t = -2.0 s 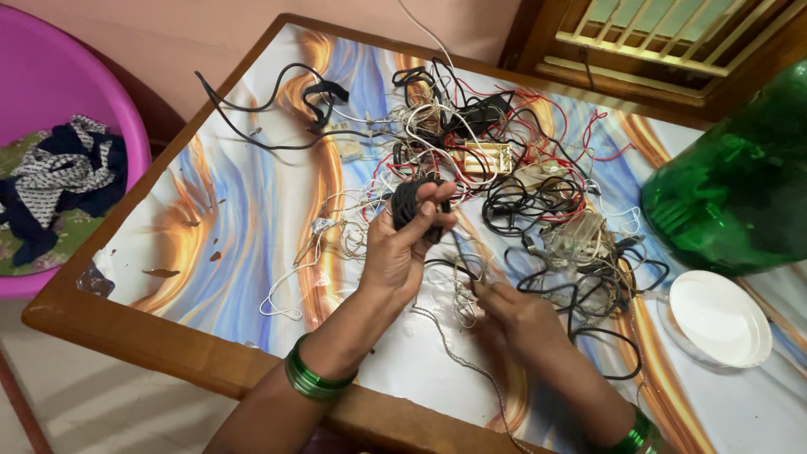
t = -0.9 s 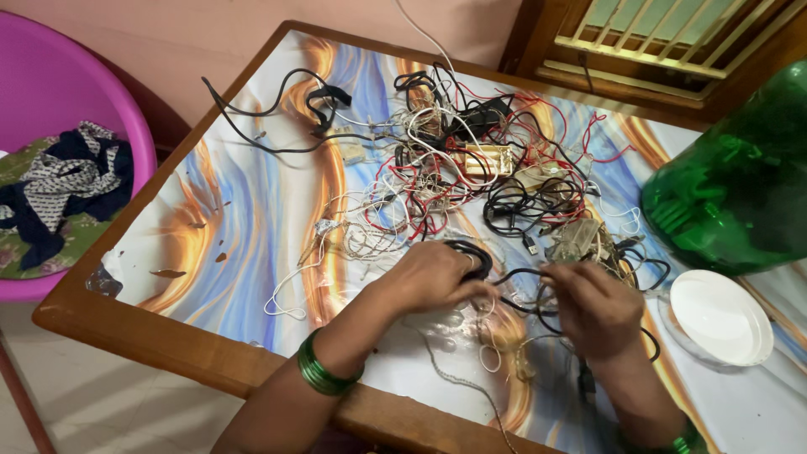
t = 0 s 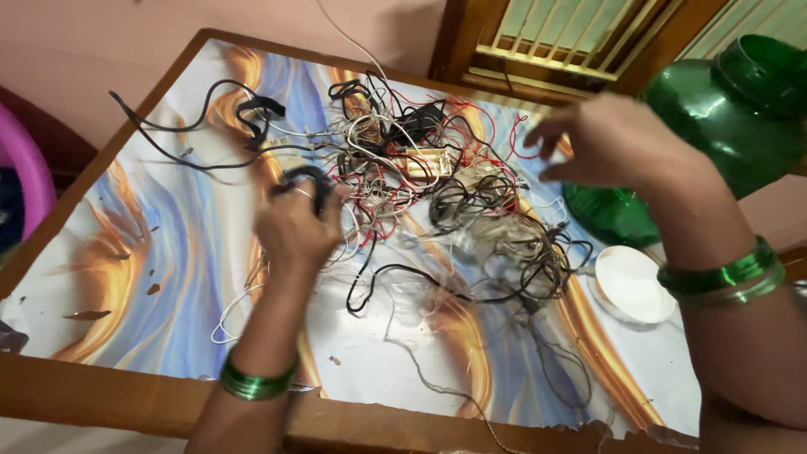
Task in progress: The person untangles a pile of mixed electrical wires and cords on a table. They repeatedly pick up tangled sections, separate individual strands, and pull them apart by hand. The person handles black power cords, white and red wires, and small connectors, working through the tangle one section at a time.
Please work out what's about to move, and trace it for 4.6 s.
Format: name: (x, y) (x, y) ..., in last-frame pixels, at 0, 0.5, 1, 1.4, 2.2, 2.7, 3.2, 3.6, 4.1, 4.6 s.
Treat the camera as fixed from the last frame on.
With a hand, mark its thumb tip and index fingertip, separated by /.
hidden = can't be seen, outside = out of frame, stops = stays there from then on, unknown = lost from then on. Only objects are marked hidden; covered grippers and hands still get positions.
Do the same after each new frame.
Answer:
coiled black cable: (304, 189) (312, 198) (237, 180) (226, 178) (381, 229) (445, 271) (366, 197) (407, 215) (444, 276) (394, 205)
tangled bunch of beige and black wires: (514, 247) (489, 277) (501, 251) (518, 253) stops
left hand: (343, 185)/(315, 202) (358, 199)/(327, 200) (280, 166)/(259, 183) (263, 165)/(245, 188) (419, 243)/(396, 238) (461, 294)/(444, 297) (368, 199)/(387, 180) (432, 245)/(424, 211) (454, 300)/(456, 297) (409, 226)/(416, 182)
right hand: (542, 181)/(533, 148) (441, 246)/(430, 217) (617, 106)/(621, 114) (717, 108)/(708, 110) (514, 269)/(529, 211) (486, 242)/(478, 232) (441, 270)/(429, 255) (443, 286)/(437, 258) (500, 232)/(493, 218) (440, 284)/(431, 271)

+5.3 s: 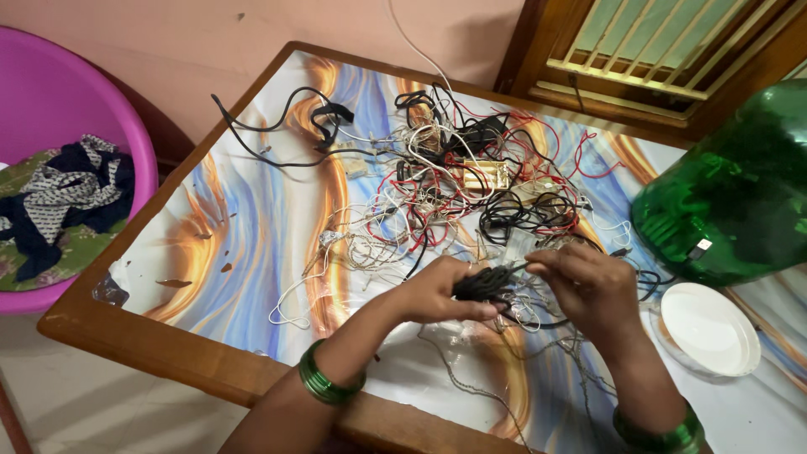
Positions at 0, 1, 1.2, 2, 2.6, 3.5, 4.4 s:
coiled black cable: (484, 285) (482, 282) (474, 266) (484, 296) (460, 242) (476, 285) (500, 293)
left hand: (490, 316)/(492, 307) (491, 314)/(481, 300) (454, 272)/(481, 281) (494, 338)/(485, 306) (467, 260)/(476, 250) (481, 306)/(477, 300) (505, 289)/(494, 268)
right hand: (533, 269)/(531, 253) (541, 271)/(533, 259) (518, 269)/(515, 249) (517, 286)/(517, 270) (496, 283)/(496, 262) (483, 329)/(480, 270) (535, 252)/(532, 242)

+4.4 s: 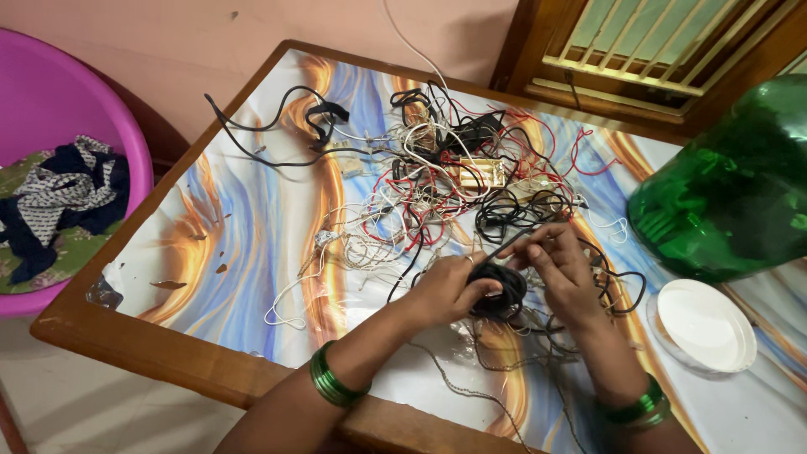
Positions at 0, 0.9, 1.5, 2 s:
coiled black cable: (497, 289) (496, 284) (495, 282) (479, 263)
left hand: (501, 286)/(491, 265) (500, 280)/(488, 268) (497, 276)/(482, 265) (483, 258)/(472, 251)
right hand: (531, 248)/(528, 238) (522, 249)/(516, 247) (508, 263)/(502, 261) (478, 305)/(477, 282)

